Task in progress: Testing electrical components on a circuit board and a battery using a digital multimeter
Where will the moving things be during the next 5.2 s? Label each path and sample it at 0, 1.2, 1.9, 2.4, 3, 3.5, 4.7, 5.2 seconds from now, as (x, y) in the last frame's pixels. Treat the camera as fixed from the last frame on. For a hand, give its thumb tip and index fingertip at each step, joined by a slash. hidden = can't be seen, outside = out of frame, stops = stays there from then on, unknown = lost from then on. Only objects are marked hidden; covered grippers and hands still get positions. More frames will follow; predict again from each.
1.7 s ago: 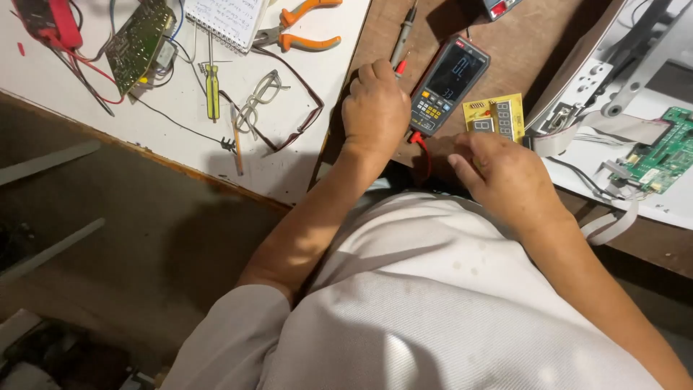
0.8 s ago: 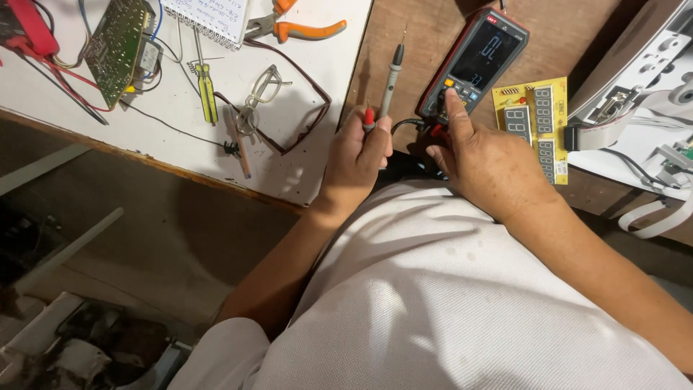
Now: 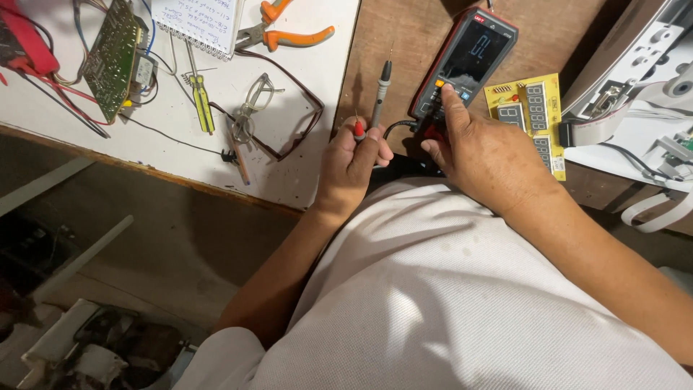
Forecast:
grey test probe with red tip: (358, 132) (366, 136) (391, 119) (388, 122) (388, 120) (388, 118) (565, 90) outside
grey test probe with black tip: (380, 101) (387, 105) (412, 88) (410, 90) (411, 89) (412, 86) outside outside
left hand: (374, 130)/(382, 142) (379, 135)/(389, 147) (405, 120)/(408, 129) (404, 121)/(407, 131) (404, 120)/(409, 130) (405, 120)/(409, 128) (578, 99)/(607, 55) outside
right hand: (427, 146)/(449, 86) (430, 147)/(448, 86) (436, 144)/(455, 88) (433, 145)/(454, 88) (436, 144)/(456, 88) (436, 139)/(458, 88) outside outside

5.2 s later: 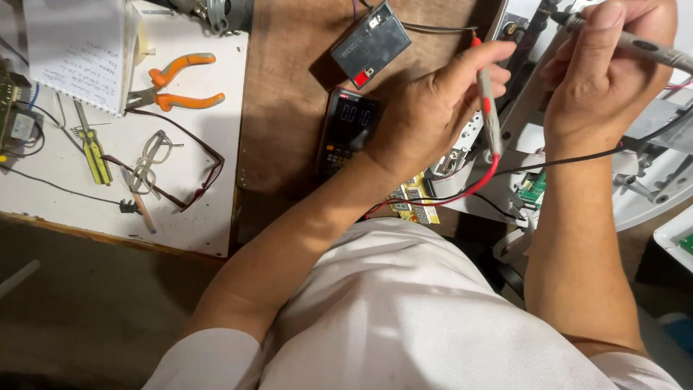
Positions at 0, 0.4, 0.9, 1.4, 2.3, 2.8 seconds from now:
grey test probe with red tip: (487, 100) (462, 65) (488, 37) (505, 33) (504, 31) (500, 31)
grey test probe with black tip: (628, 43) (579, 101) (567, 104) (571, 102) (606, 74) (617, 79)
left hand: (484, 86)/(507, 48) (484, 61)/(497, 36) (501, 42)/(510, 23) (515, 44)/(520, 25) (515, 36)/(521, 23) (512, 38)/(517, 25)
right hand: outside/(601, 22) (562, 59)/(559, 68) (552, 67)/(554, 79) (550, 63)/(550, 76) (577, 44)/(571, 58) (585, 47)/(581, 64)

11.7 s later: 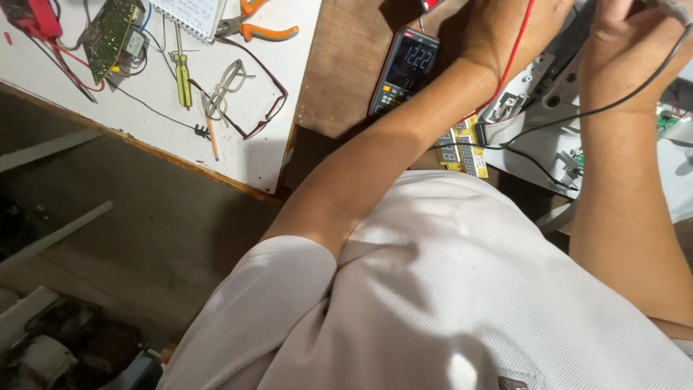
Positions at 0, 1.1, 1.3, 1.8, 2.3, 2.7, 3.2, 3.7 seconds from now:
grey test probe with red tip: hidden (278, 143) (263, 166) (464, 184) (624, 120) (627, 110) (635, 112) (633, 115)
grey test probe with black tip: (669, 7) hidden hidden (678, 214) outside outside stops
left hand: outside/(469, 5) (300, 150)/(322, 124) (287, 168)/(305, 145) (490, 201)/(502, 187) (647, 130)/(647, 116) (653, 118)/(653, 103) stops
right hand: outside/(634, 31) (502, 66)/(488, 68) (547, 94)/(523, 92) (656, 183)/(676, 175) (672, 140)/(683, 139) (670, 134)/(683, 136) stops

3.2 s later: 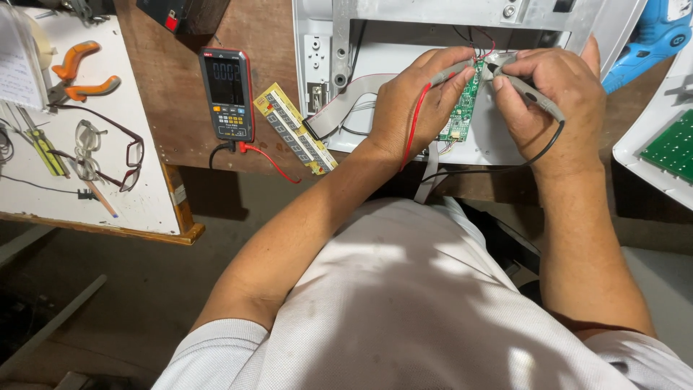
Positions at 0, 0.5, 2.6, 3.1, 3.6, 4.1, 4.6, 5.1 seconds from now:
grey test probe with red tip: (454, 70) (458, 73) hidden hidden hidden (494, 33) (493, 34) (472, 43)
grey test probe with black tip: (527, 91) (525, 89) hidden hidden hidden (524, 49) (518, 53) (562, 75)
left hand: (469, 72)/(472, 57) (473, 74)/(474, 56) (486, 53)/(498, 53) (479, 54)/(492, 54) (515, 49)/(515, 35) (470, 50)/(462, 52) (461, 48)/(461, 49) (466, 54)/(470, 50)

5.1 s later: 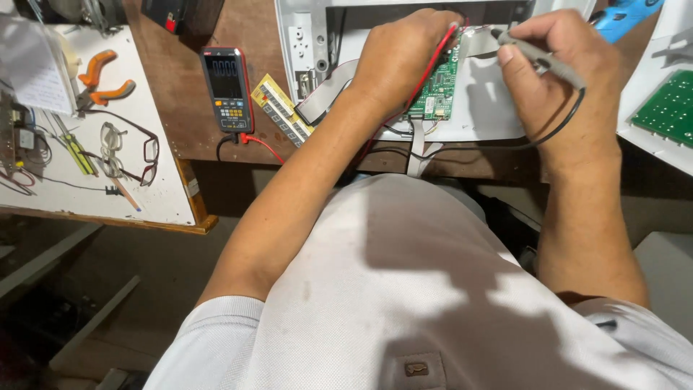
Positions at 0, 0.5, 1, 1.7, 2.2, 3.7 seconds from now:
grey test probe with red tip: (460, 35) (438, 46) (434, 50) (427, 77) hidden (364, 149)
grey test probe with black tip: (541, 58) (505, 82) (506, 78) (522, 86) (502, 115) (303, 170)
left hand: (452, 46)/(457, 42) (447, 48)/(453, 30) (446, 51)/(440, 36) (444, 79)/(435, 69) (453, 119)/(431, 119) (331, 160)/(344, 163)
right hand: (508, 51)/(519, 35) (484, 76)/(485, 59) (484, 75)/(487, 57) (498, 73)/(496, 50) (479, 120)/(470, 114) (394, 157)/(398, 141)

